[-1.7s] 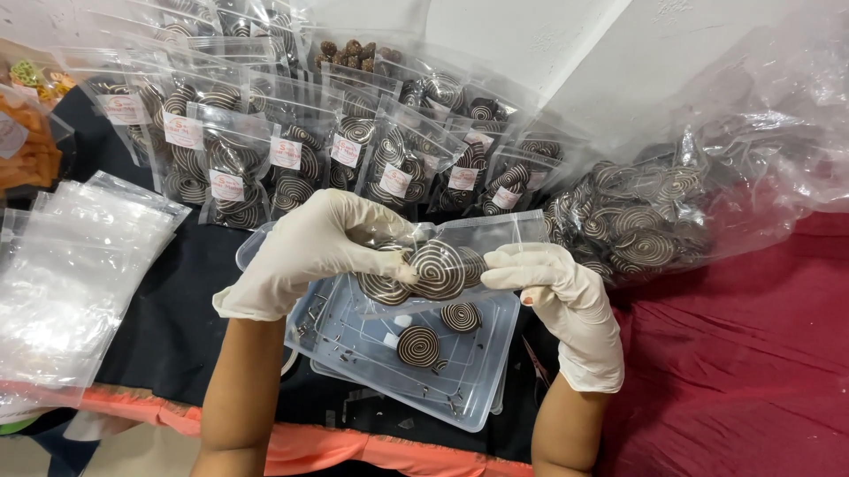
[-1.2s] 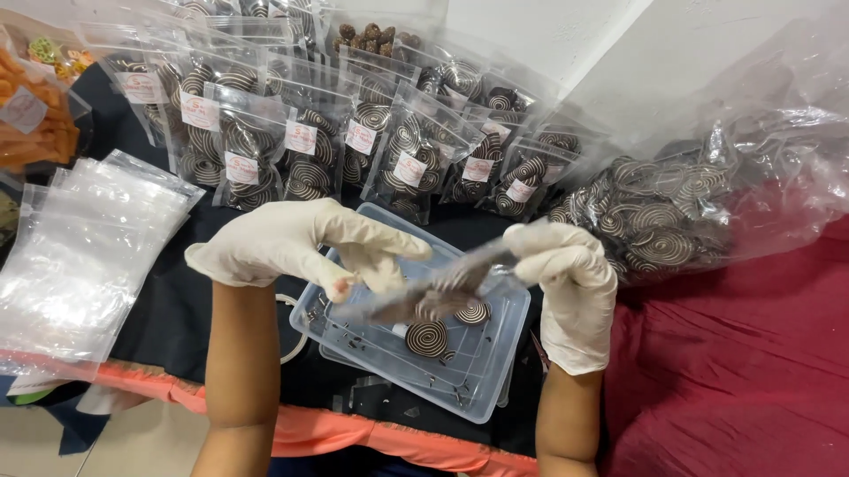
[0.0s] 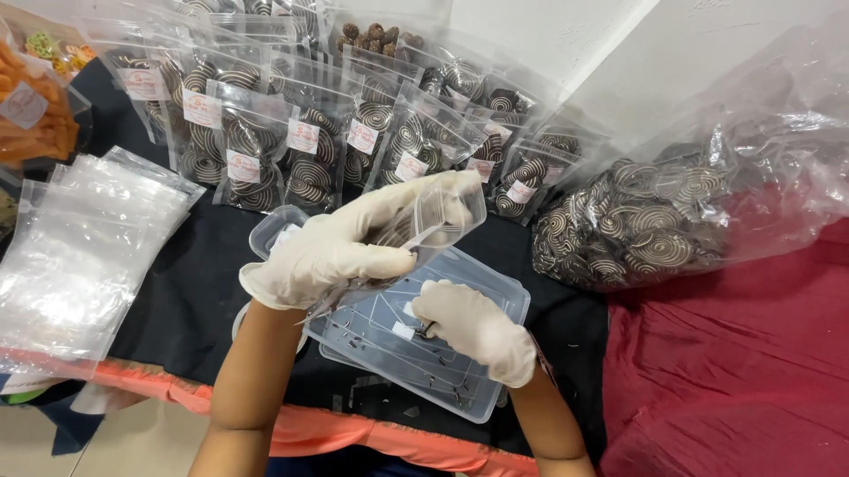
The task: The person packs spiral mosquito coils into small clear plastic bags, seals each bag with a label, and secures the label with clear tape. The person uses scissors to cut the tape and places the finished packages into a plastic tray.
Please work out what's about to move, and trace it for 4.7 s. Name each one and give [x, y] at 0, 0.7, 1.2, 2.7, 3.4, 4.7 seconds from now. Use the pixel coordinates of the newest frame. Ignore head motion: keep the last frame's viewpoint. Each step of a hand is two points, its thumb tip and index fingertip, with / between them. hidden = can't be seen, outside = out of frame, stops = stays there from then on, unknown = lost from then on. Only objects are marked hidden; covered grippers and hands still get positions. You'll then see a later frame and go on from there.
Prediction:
small clear zip bag of coils: [395, 248] [435, 296] [432, 299] [459, 264] [473, 261] [486, 283]
dark spiral coil: [424, 325] [544, 267] [494, 285] hidden hidden hidden
left hand: [422, 266]/[478, 178] [488, 295]/[515, 298] [504, 281]/[505, 274] [500, 221]/[506, 227] [498, 223]/[517, 216] [518, 286]/[507, 258]
right hand: [433, 322]/[436, 323] [556, 261]/[580, 234] [522, 263]/[506, 265] [509, 256]/[520, 240] [504, 258]/[535, 212] [524, 284]/[527, 272]

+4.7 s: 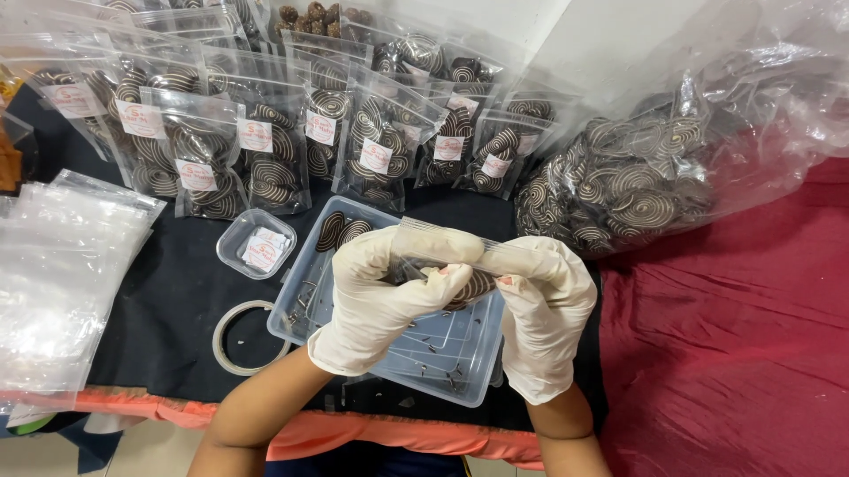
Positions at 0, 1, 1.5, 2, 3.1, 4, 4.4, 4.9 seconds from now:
small clear zip bag of coils: [448, 272] [451, 280] [456, 285] [466, 274] [474, 294] [472, 289] [471, 297] [456, 289]
left hand: [479, 272]/[465, 244] [480, 267]/[478, 241] [472, 258]/[486, 246] [451, 268]/[454, 250] [472, 286]/[466, 277] [479, 284]/[478, 260] [477, 291]/[477, 268] [472, 278]/[469, 248]
right hand: [491, 267]/[494, 254] [481, 254]/[480, 247] [508, 249]/[489, 247] [507, 252]/[506, 253] [494, 272]/[492, 262] [486, 278]/[484, 263] [470, 297]/[477, 275] [483, 270]/[495, 251]

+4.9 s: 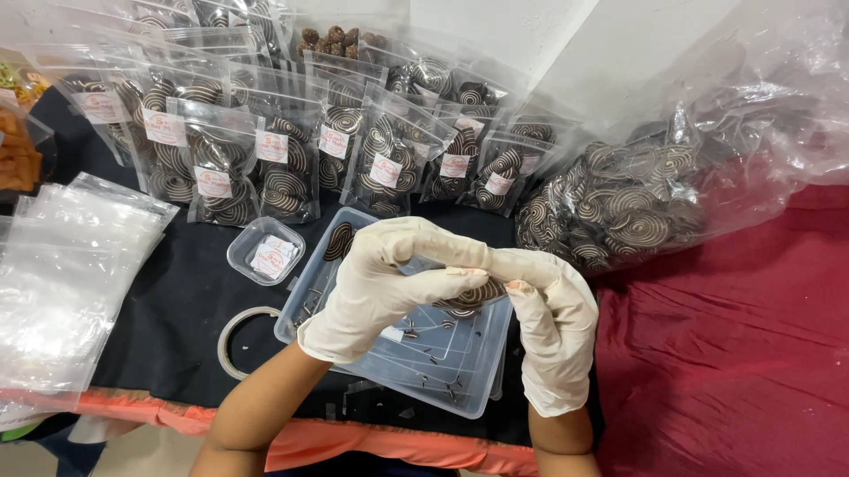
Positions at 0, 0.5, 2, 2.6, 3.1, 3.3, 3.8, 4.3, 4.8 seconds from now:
small clear zip bag of coils: [468, 294] [459, 280] outside [394, 407] [408, 425] [410, 422] [408, 399] stops
left hand: [485, 282]/[483, 255] [457, 248]/[475, 225] [368, 426]/[372, 416] [417, 461]/[377, 367] [406, 450]/[389, 376] [410, 445]/[393, 370] [314, 401]/[304, 361] [255, 263]/[259, 246] [262, 242]/[254, 239]
right hand: [492, 277]/[504, 260] [499, 236]/[505, 233] [402, 418]/[403, 423] [435, 338]/[437, 337] [437, 358]/[463, 332] [436, 415]/[453, 365] [395, 436]/[433, 364] [408, 443]/[441, 383] [425, 430]/[446, 381]

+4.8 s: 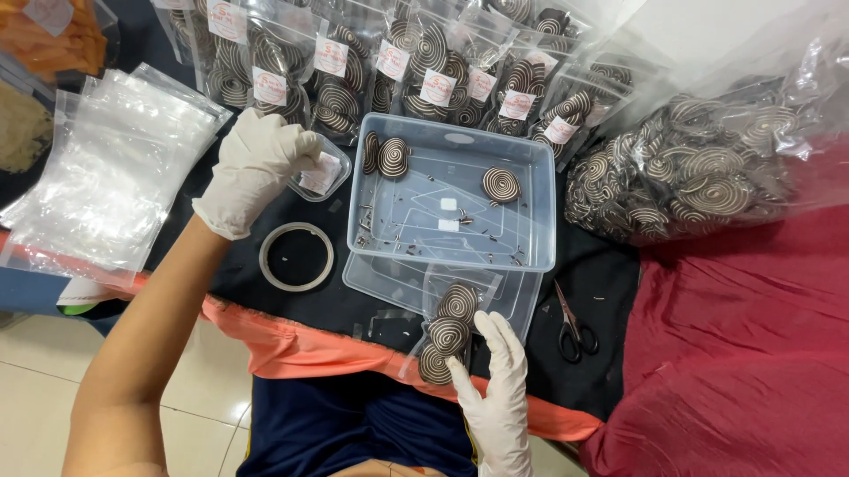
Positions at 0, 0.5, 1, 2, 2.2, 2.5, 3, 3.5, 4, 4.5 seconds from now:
white label with red print: [316, 164] [301, 149] [391, 244] [457, 325] stops
roll of clear tape: [296, 257] [296, 257] [296, 257] [296, 257] [296, 257] [298, 258] [372, 322] [403, 346] [416, 359] [417, 361]
left hand: [313, 157]/[307, 150] [297, 144]/[309, 146] [381, 250]/[384, 242] [441, 319]/[444, 298] [386, 299]/[383, 269] [320, 293]/[291, 214] [379, 355]/[367, 277] [395, 351]/[398, 319] [392, 354]/[399, 312] [399, 356]/[401, 340]
right hand: [452, 360]/[481, 317] [460, 356]/[483, 316] [460, 358]/[480, 323] [471, 331]/[485, 307] [493, 341]/[503, 318] [480, 356]/[490, 333] [431, 354]/[437, 315] [436, 362]/[439, 340] [448, 360]/[445, 352] [469, 352]/[453, 358]

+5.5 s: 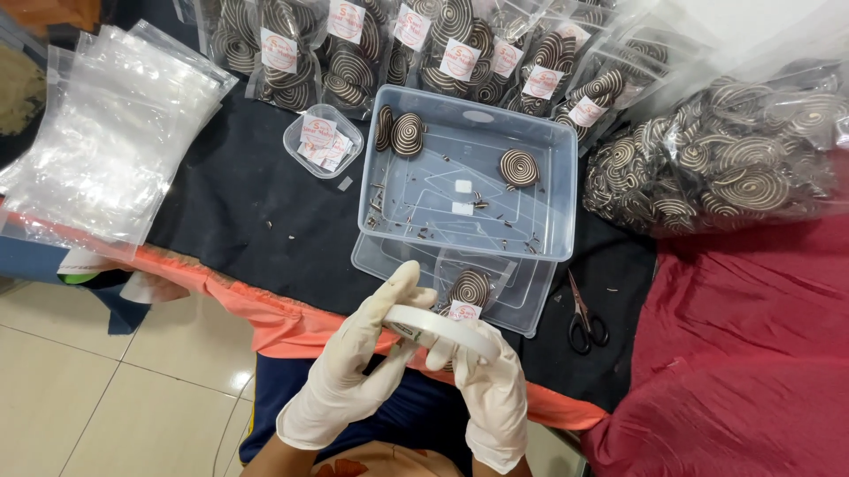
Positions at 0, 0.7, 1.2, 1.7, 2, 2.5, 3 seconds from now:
roll of clear tape: [442, 333] [447, 322] [438, 296] [458, 302] [470, 315] [465, 326] [428, 328]
left hand: [408, 343]/[405, 281] [442, 384]/[429, 280] [419, 327]/[407, 243] [398, 299]/[422, 260] [420, 315]/[449, 277] [434, 325]/[444, 273] [391, 289]/[407, 259]
right hand: [475, 356]/[466, 385] [477, 308]/[434, 300] [484, 321]/[449, 319] [491, 331]/[467, 304] [486, 338]/[462, 315] [471, 363]/[442, 342] [460, 369]/[438, 391]

